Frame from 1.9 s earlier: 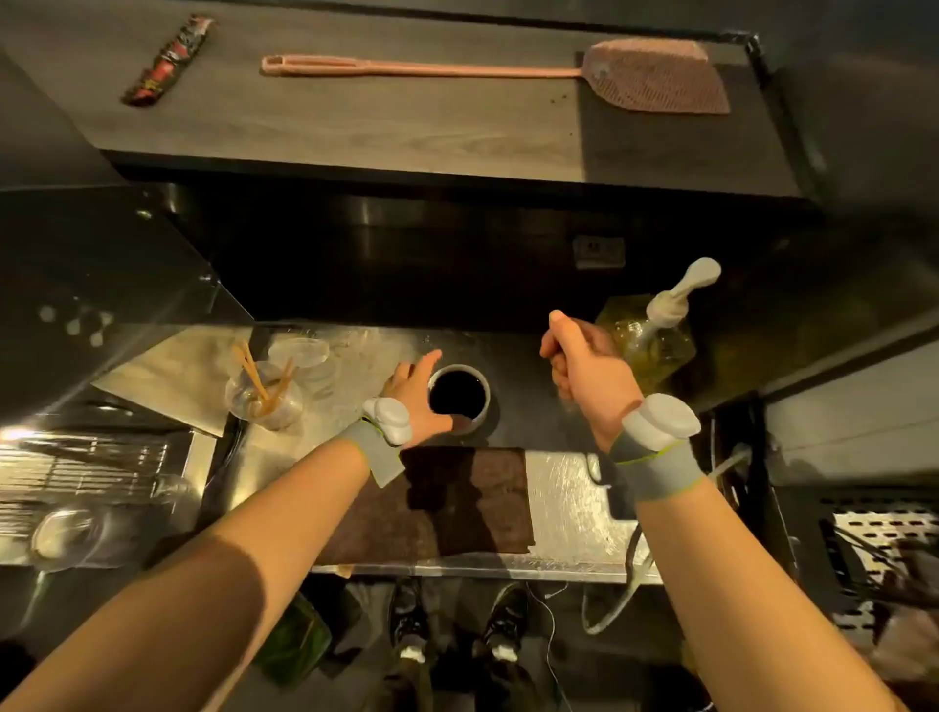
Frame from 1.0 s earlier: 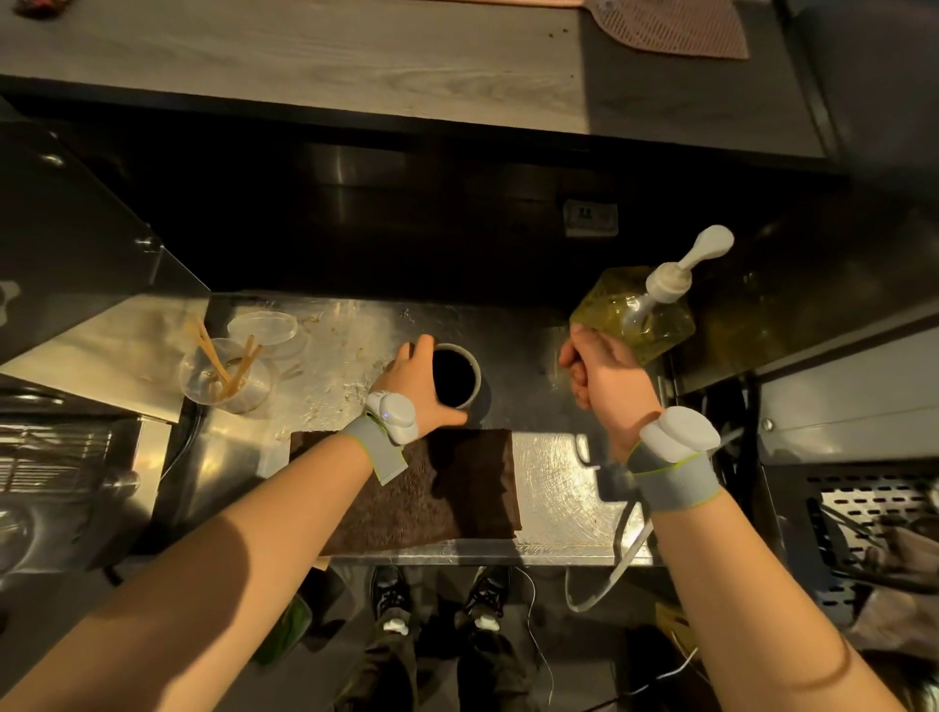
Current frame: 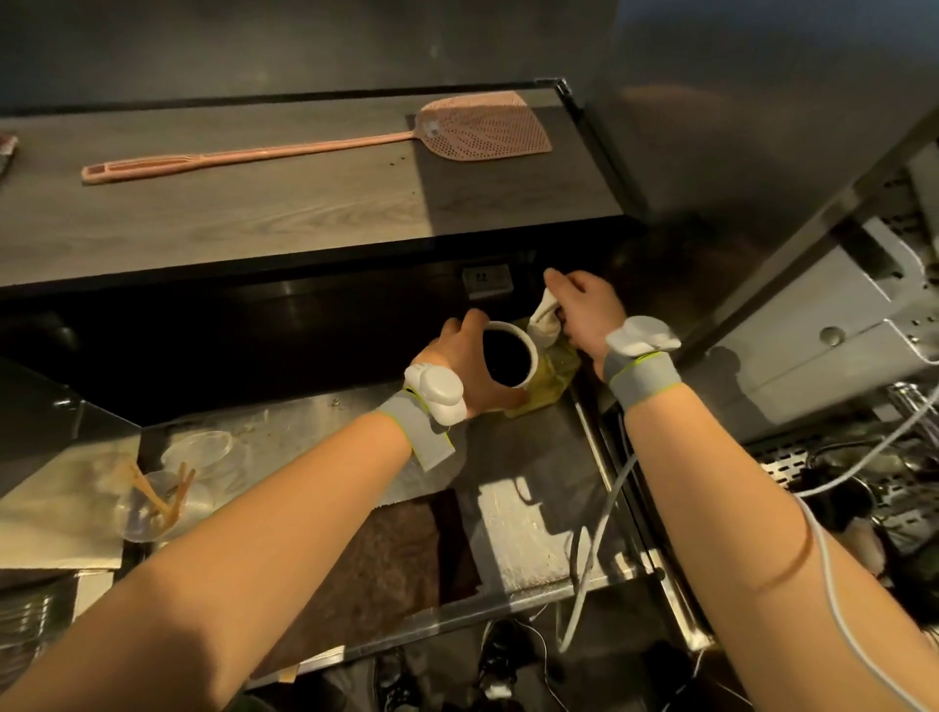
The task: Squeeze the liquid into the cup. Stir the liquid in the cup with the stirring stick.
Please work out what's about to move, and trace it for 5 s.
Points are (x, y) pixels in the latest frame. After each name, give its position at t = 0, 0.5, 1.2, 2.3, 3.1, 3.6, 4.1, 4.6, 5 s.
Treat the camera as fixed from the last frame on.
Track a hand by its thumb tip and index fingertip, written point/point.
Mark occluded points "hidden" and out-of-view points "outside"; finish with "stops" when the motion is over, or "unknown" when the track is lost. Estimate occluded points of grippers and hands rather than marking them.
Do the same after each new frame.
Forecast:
white mug of dark liquid: (506, 357) (527, 339) (520, 339) (383, 434) (370, 452) (356, 462) stops
thin brown stirring stick: hidden hidden hidden hidden hidden hidden (156, 491) (176, 492) (157, 480)
left hand: (529, 394)/(487, 325) (549, 378)/(511, 308) (544, 378)/(499, 307) (411, 464)/(370, 408) (403, 473)/(354, 421) (213, 445)/(205, 433) (51, 560)/(57, 541) (44, 583)/(46, 559) (39, 566)/(36, 547)
right hand: (548, 269)/(546, 300) (547, 270)/(544, 303) (549, 272)/(542, 304) (484, 405)/(486, 406) (471, 414)/(471, 428) (326, 383)/(341, 407) (168, 469)/(180, 467) (171, 469)/(178, 461) (144, 453)/(163, 450)

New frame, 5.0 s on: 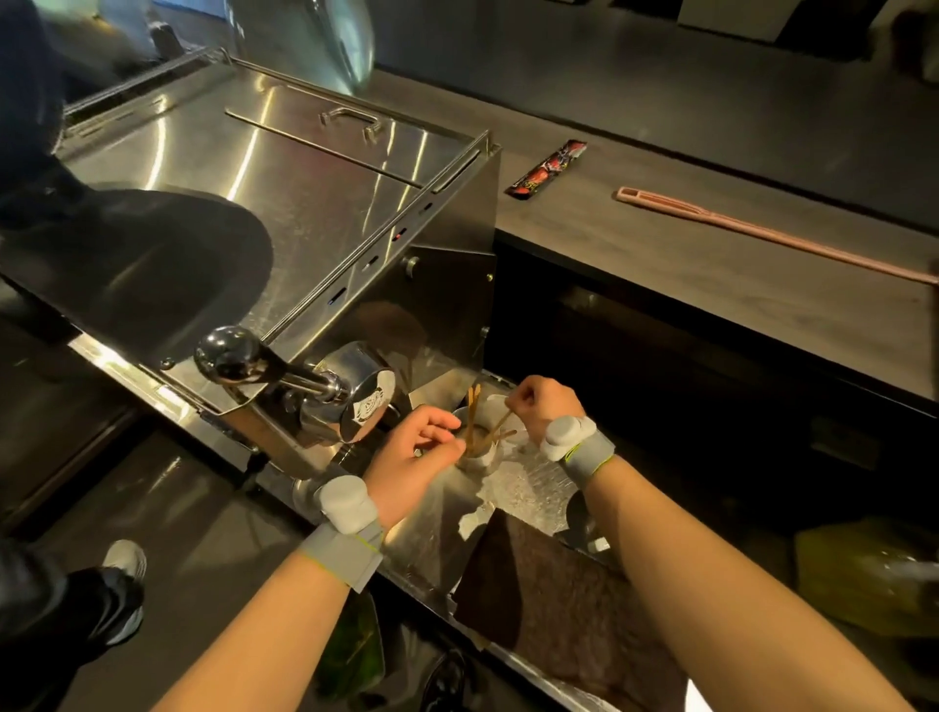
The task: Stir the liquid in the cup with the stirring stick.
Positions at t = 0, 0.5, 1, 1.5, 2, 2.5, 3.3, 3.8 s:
thin brown stirring stick: (500, 423) (601, 430) (683, 508) (672, 521) (679, 518) (681, 516) (687, 512) (659, 474)
left hand: (462, 445)/(462, 429) (527, 418)/(532, 406) (608, 419)/(611, 406) (624, 448)/(624, 430) (625, 447)/(625, 431) (625, 446)/(628, 431) (624, 434)/(635, 427) (574, 419)/(587, 409)
right hand: (508, 398)/(515, 404) (637, 394)/(638, 397) (709, 483)/(708, 483) (686, 503)/(683, 499) (691, 512)/(689, 508) (699, 522)/(699, 511) (712, 497)/(722, 495) (677, 450)/(695, 452)

